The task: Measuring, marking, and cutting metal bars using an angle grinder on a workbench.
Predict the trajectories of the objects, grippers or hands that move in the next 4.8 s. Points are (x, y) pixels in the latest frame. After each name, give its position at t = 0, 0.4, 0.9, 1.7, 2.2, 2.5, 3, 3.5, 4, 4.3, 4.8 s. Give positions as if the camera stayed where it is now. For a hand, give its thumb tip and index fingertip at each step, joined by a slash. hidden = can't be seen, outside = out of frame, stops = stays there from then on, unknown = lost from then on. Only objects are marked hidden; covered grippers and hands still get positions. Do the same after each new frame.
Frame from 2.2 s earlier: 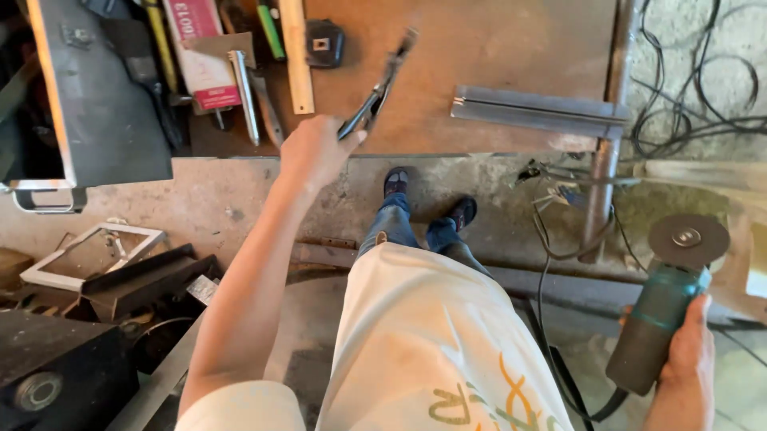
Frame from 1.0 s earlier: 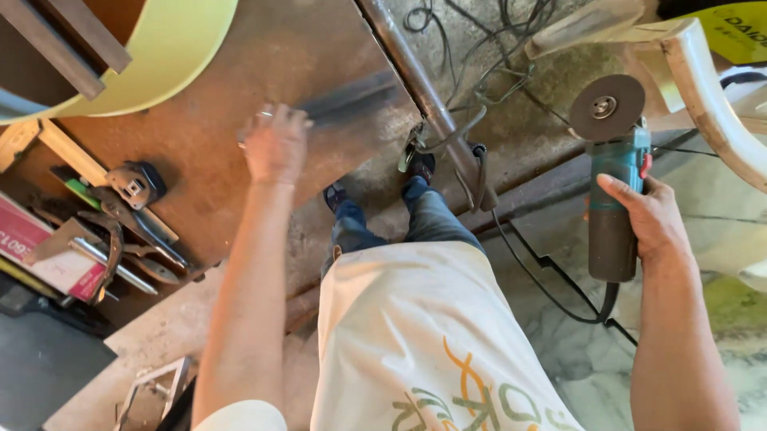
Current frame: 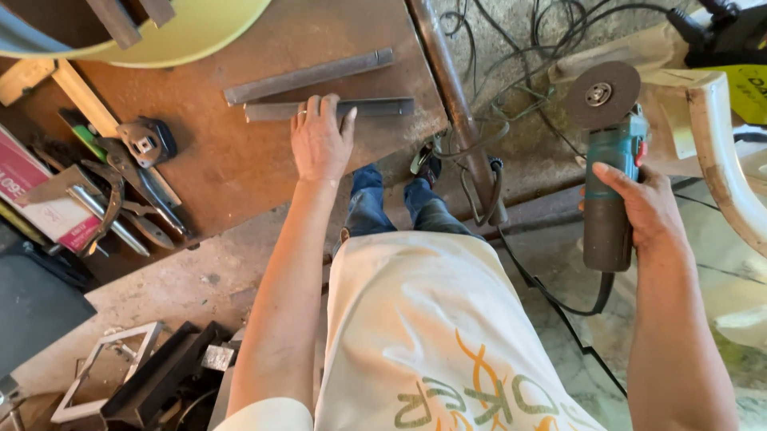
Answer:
teal angle grinder: (611, 165) (613, 172) (610, 181) (598, 189) (598, 195) (595, 196) (592, 197) (597, 201) (588, 199) (580, 211) (532, 290)
steel angle bar: (330, 109) (323, 111) (321, 103) (327, 108) (376, 105) (386, 104) (390, 91) (406, 98) (441, 91) (409, 99) (353, 156)
left hand: (352, 118)/(334, 100) (334, 102)/(325, 123) (336, 90)/(318, 115) (329, 90)/(336, 112) (367, 92)/(375, 103) (375, 84)/(360, 112) (369, 86)/(373, 116) (381, 121)/(378, 114) (408, 109)/(405, 103) (390, 125)/(388, 100) (352, 157)/(381, 151)
right hand: (600, 174)/(601, 172) (602, 178)/(603, 176) (601, 182)/(602, 182) (587, 201)/(592, 183) (584, 206)/(591, 186) (583, 204)/(590, 189) (580, 204)/(582, 194) (596, 203)/(586, 184) (591, 197)/(574, 184) (582, 209)/(569, 198) (516, 288)/(520, 276)

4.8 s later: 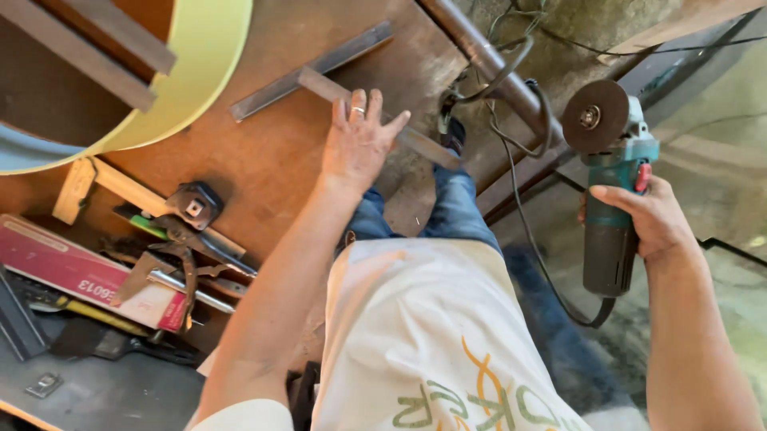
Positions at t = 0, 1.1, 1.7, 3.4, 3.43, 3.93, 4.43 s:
teal angle grinder: (612, 188) (575, 258) (558, 217) (539, 176) (538, 175) (525, 152) (524, 149)
steel angle bar: (380, 119) (382, 83) (388, 45) hidden hidden (385, 62) (384, 64)
left hand: (380, 133)/(405, 116) (386, 67)/(381, 84) (389, 50)/(399, 3) unknown
right hand: (594, 192)/(594, 180) (566, 258)/(569, 243) (581, 197)/(546, 207) (539, 138)/(526, 154) (537, 137)/(526, 153) (513, 127)/(523, 133) (509, 124)/(522, 136)

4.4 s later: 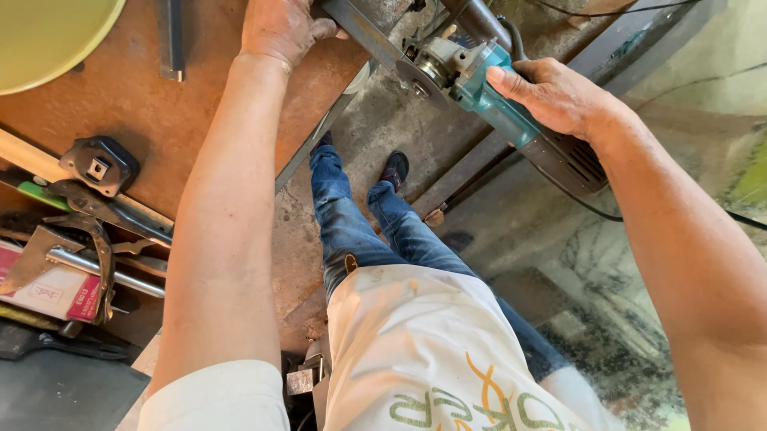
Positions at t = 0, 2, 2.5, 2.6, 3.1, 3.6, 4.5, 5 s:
teal angle grinder: (506, 108) (509, 115) (520, 191) (519, 191) (523, 197) (521, 197) (520, 194) (525, 173)
steel angle bar: (351, 22) (333, 29) (334, 20) (327, 15) (332, 14) (329, 14) (331, 14) (336, 24)
left hand: (332, 29)/outside (322, 44)/(319, 2) (323, 35)/outside (319, 37)/outside (322, 32)/outside (318, 36)/outside (348, 74)/outside (359, 69)/(357, 14)
right hand: (490, 77)/(502, 96) (503, 80)/(494, 98) (532, 156)/(510, 180) (534, 160)/(509, 183) (537, 160)/(513, 179) (534, 163)/(508, 174) (529, 159)/(508, 185) (540, 131)/(511, 162)

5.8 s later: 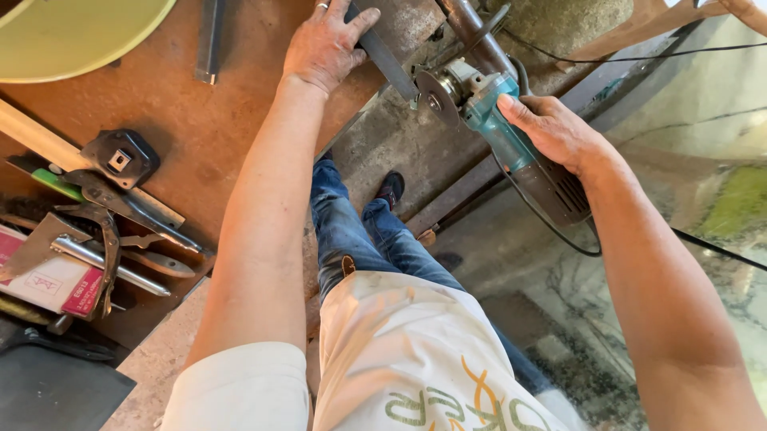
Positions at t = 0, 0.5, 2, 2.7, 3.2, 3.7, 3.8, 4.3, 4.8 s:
teal angle grinder: (508, 135) (504, 134) (498, 124) (500, 122) (501, 123) (501, 121) (502, 118) (511, 133) (534, 171)
steel angle bar: (366, 34) (366, 36) (354, 19) (356, 12) (356, 9) (357, 13) (356, 13) (358, 14) (371, 20)
right hand: (503, 102)/(499, 124) (498, 103)/(497, 121) (488, 93)/(494, 112) (491, 94)/(495, 107) (491, 98)/(489, 114) (492, 97)/(497, 111) (491, 94)/(495, 110) (506, 99)/(501, 118) (537, 140)/(519, 156)

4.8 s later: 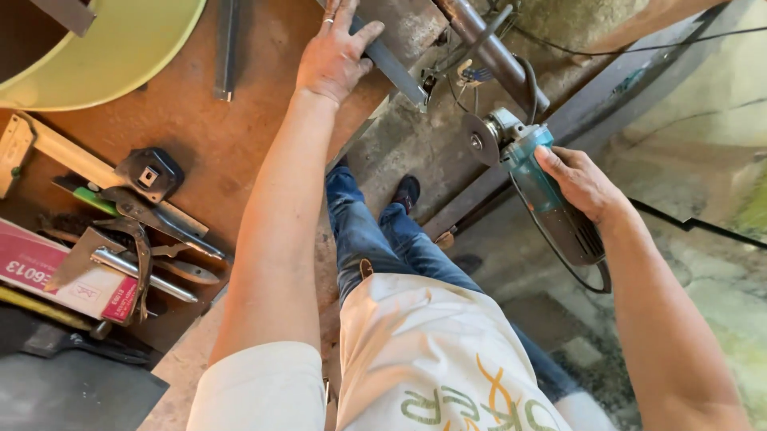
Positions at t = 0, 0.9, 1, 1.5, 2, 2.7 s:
teal angle grinder: (542, 182) (514, 128) (512, 127) (502, 109) (502, 107) (507, 115)
right hand: (541, 150)/(526, 166) (501, 103)/(509, 117) (501, 98)/(507, 112) (486, 85)/(505, 100) (485, 82)/(492, 95) (494, 95)/(496, 104)

